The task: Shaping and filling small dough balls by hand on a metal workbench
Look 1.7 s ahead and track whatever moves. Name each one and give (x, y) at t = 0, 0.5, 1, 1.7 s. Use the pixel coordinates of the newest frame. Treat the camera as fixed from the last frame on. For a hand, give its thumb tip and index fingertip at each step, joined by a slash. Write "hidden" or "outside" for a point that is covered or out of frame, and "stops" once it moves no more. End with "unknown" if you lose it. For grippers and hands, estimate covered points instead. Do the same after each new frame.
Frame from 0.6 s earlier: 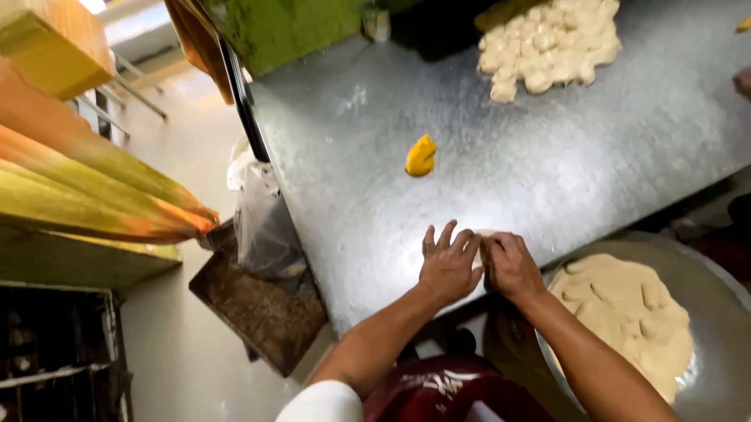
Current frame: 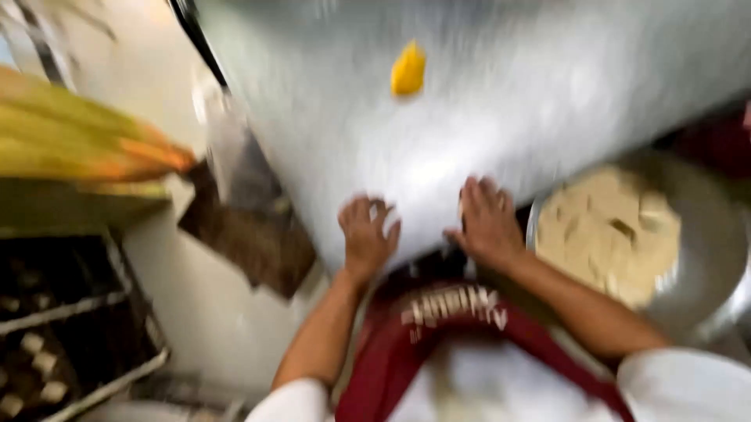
left hand: (402, 222)/(398, 208) (344, 195)/(320, 165) unknown
right hand: (443, 217)/(461, 175) (439, 194)/(445, 149) unknown

